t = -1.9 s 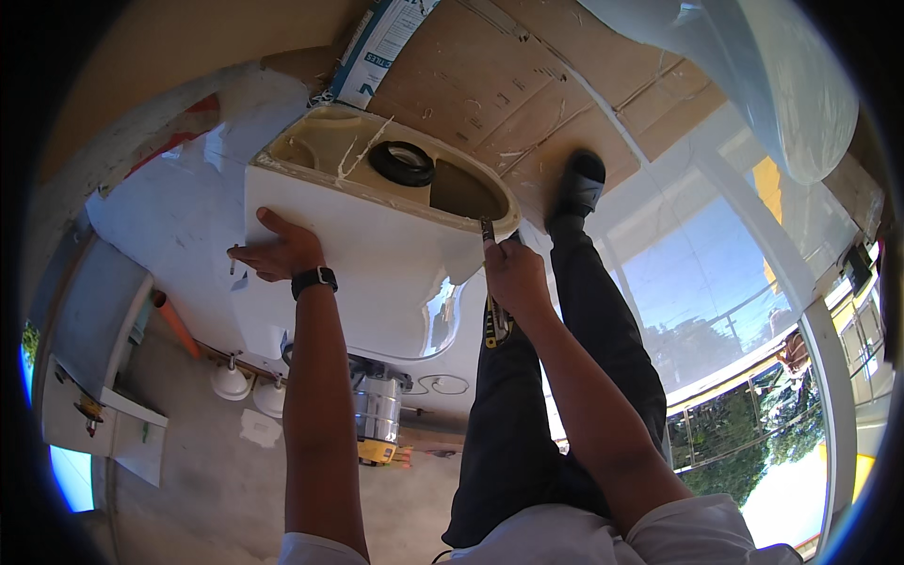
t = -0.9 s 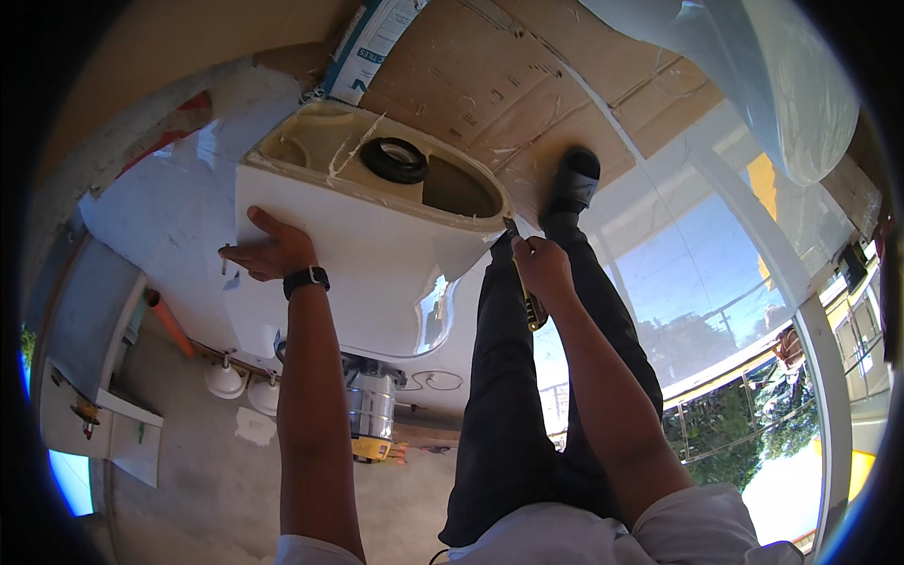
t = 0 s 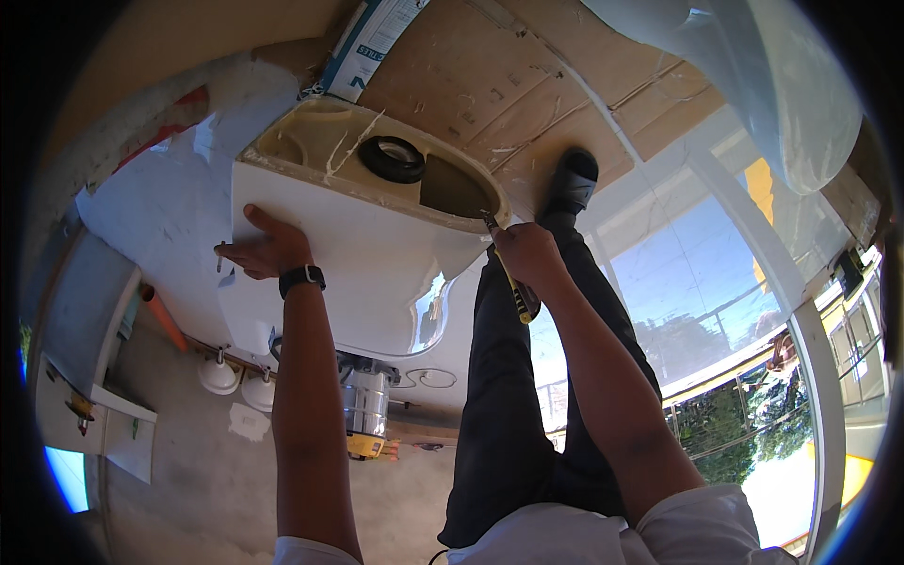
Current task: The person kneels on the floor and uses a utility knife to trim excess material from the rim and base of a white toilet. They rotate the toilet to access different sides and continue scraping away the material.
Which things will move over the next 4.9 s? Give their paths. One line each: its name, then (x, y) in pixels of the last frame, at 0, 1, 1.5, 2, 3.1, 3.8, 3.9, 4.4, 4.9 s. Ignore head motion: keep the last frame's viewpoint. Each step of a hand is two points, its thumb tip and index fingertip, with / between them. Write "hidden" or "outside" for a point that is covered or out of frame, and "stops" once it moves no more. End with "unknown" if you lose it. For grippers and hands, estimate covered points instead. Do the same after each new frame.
yellow and black utility knife: (508, 268) (499, 275) (506, 212) (485, 156) (379, 166) (369, 165) (363, 160) (378, 168) (353, 150)
cigarette: (221, 259) (222, 258) (225, 256) (225, 261) (318, 291) stops
right hand: (494, 228)/(507, 246) (482, 224)/(489, 244) (503, 188)/(490, 180) (475, 155)/(479, 150) (399, 161)/(378, 175) (384, 161)/(363, 172) (378, 159)/(357, 169) (387, 158)/(366, 170) (373, 154)/(349, 162)

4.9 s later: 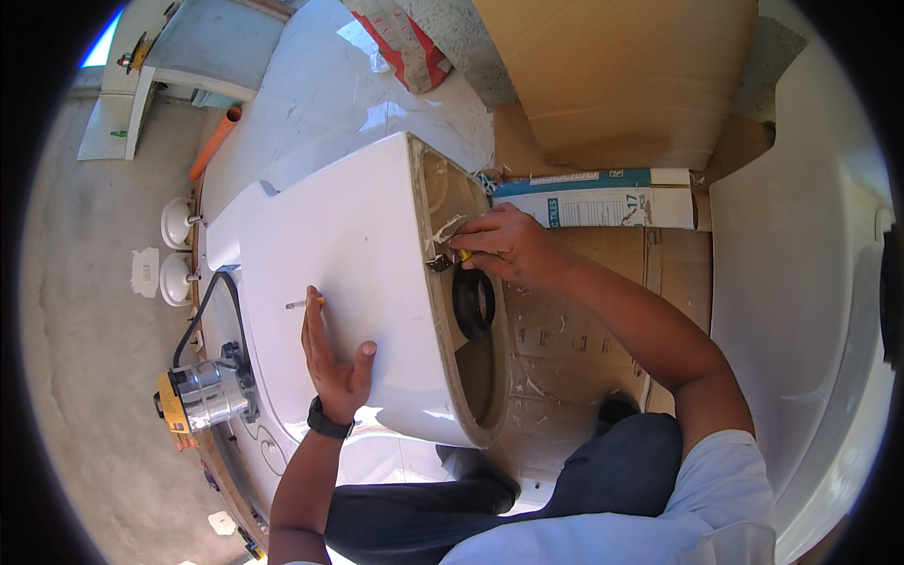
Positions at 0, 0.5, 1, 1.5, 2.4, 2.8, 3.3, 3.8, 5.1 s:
yellow and black utility knife: (465, 254) (455, 268) (456, 241) (454, 234) (464, 249) (458, 231) (452, 213) (452, 209) (485, 245)
right hand: (471, 277)/(451, 258) (466, 274)/(446, 256) (461, 259)/(446, 239) (464, 250)/(444, 227) (468, 259)/(449, 239) (462, 247)/(446, 219) (451, 232)/(443, 208) (445, 221)/(441, 198) (457, 214)/(452, 188)

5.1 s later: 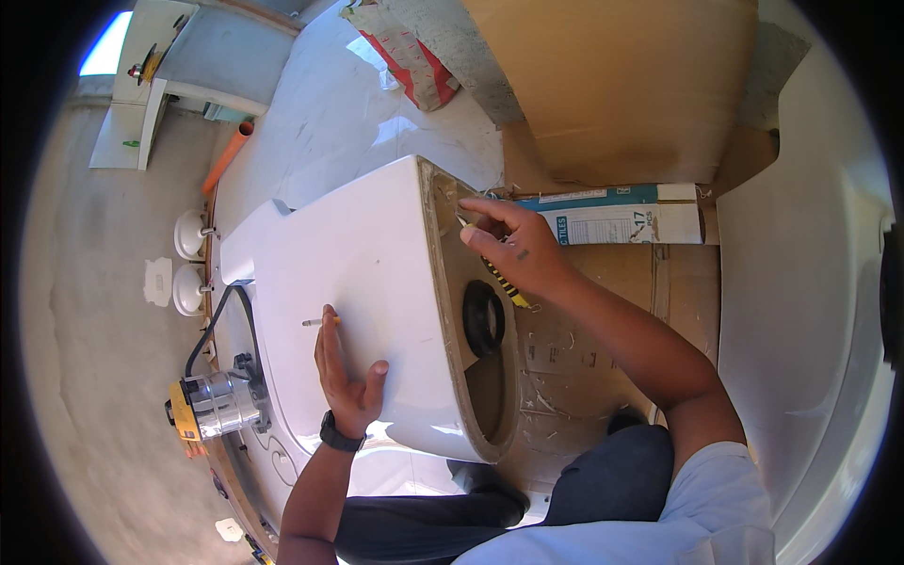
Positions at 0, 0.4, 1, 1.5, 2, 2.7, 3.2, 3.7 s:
yellow and black utility knife: (494, 266) (478, 289) (486, 290) (484, 278) (491, 287) (488, 275) (484, 267) (477, 261)
right hand: (466, 236)/(462, 209) (450, 264)/(450, 232) (452, 250)/(450, 228) (450, 242)/(447, 221) (455, 247)/(450, 230) (450, 234)/(446, 215) (451, 234)/(447, 219) (445, 222)/(444, 207)

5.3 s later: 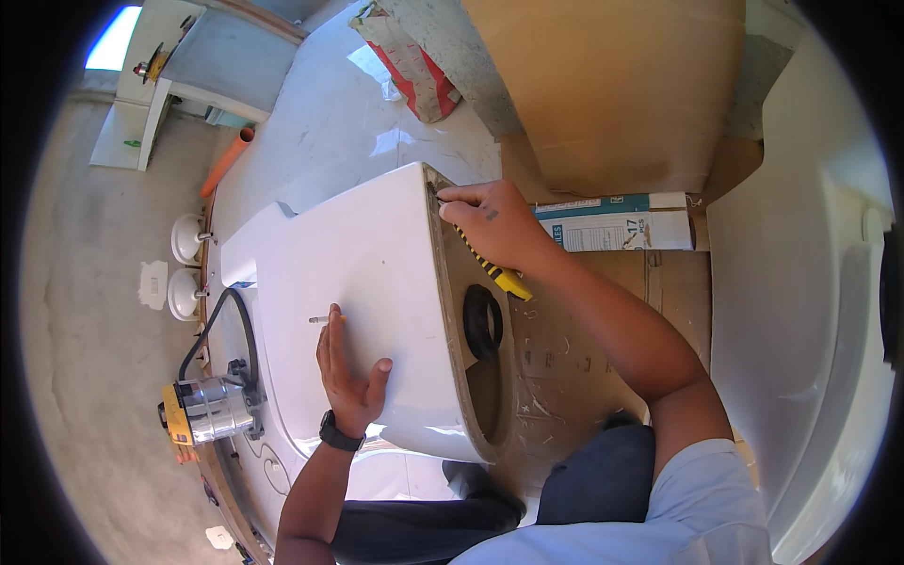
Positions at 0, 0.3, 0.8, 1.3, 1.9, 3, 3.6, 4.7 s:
yellow and black utility knife: (477, 254) (476, 243) (479, 239) (486, 206) (477, 198) (519, 204) (510, 204) (498, 233)
right hand: (445, 195)/(442, 187) (444, 192)/(441, 182) (442, 188)/(441, 177) (479, 207)/(472, 188) (470, 199)/(457, 178) (500, 209)/(492, 201) (511, 208)/(510, 202) (487, 225)/(486, 222)

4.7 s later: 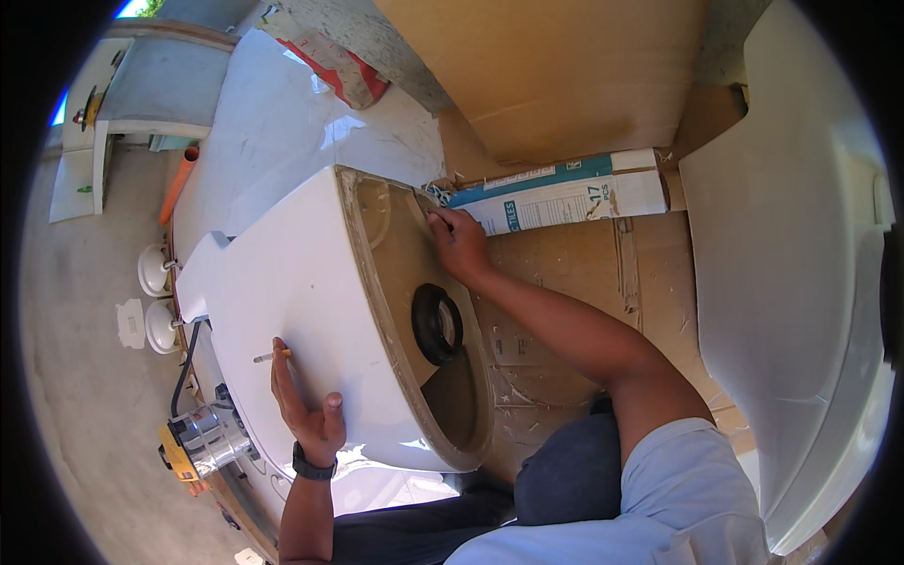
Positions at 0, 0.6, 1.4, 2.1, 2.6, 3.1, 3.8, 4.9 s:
yellow and black utility knife: (446, 223) (448, 221) (445, 216) (472, 228) (454, 254) (459, 263) (458, 267) (496, 250)
right hand: (433, 217)/(433, 213) (432, 214)/(433, 213) (436, 211)/(439, 220) (444, 198)/(450, 198) (438, 214)/(445, 224) (439, 219)/(441, 228) (444, 217)/(449, 227) (468, 228)/(478, 232)

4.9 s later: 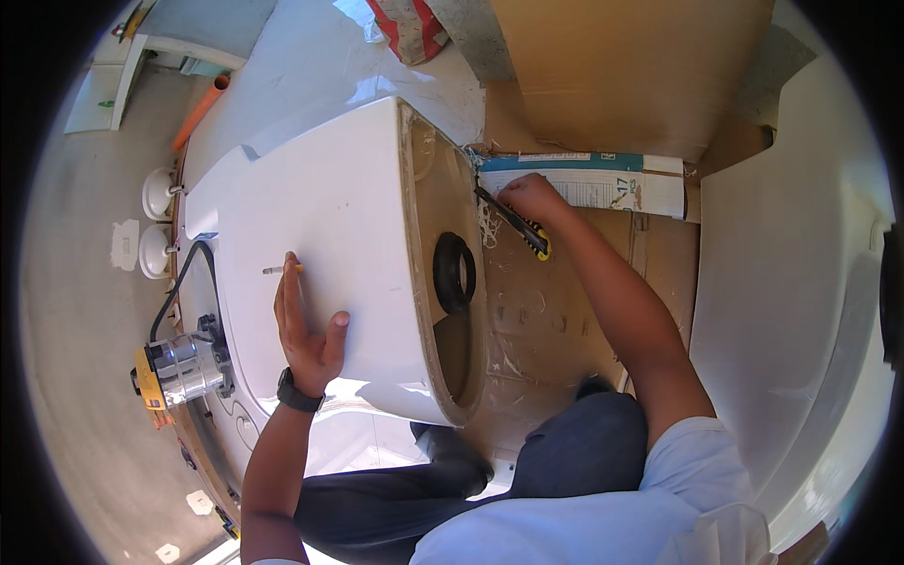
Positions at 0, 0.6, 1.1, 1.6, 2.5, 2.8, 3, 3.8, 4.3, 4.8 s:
yellow and black utility knife: (516, 222) (525, 207) (483, 257) (514, 344) (526, 388) (545, 396) (526, 390) (545, 366) (534, 386) (474, 387)
cigarette: (280, 268) (259, 316) (213, 274) (245, 259) (202, 436) (184, 422) (215, 421) (340, 547) hidden hidden
left hand: (343, 309)/(289, 262) (333, 347)/(268, 307) (238, 316)/(227, 254) (294, 306)/(258, 242) (260, 496)/(198, 381) (227, 478)/(181, 370) (245, 464)/(205, 386) outside/(343, 549) outside outside
right hand: (493, 195)/(502, 201) (506, 182)/(506, 192) (476, 250)/(469, 244) (512, 361)/(501, 341) (516, 392)/(502, 386) (529, 405)/(513, 398) (528, 397)/(509, 392) (539, 372)/(532, 363) (532, 372)/(539, 360) (488, 377)/(492, 375)

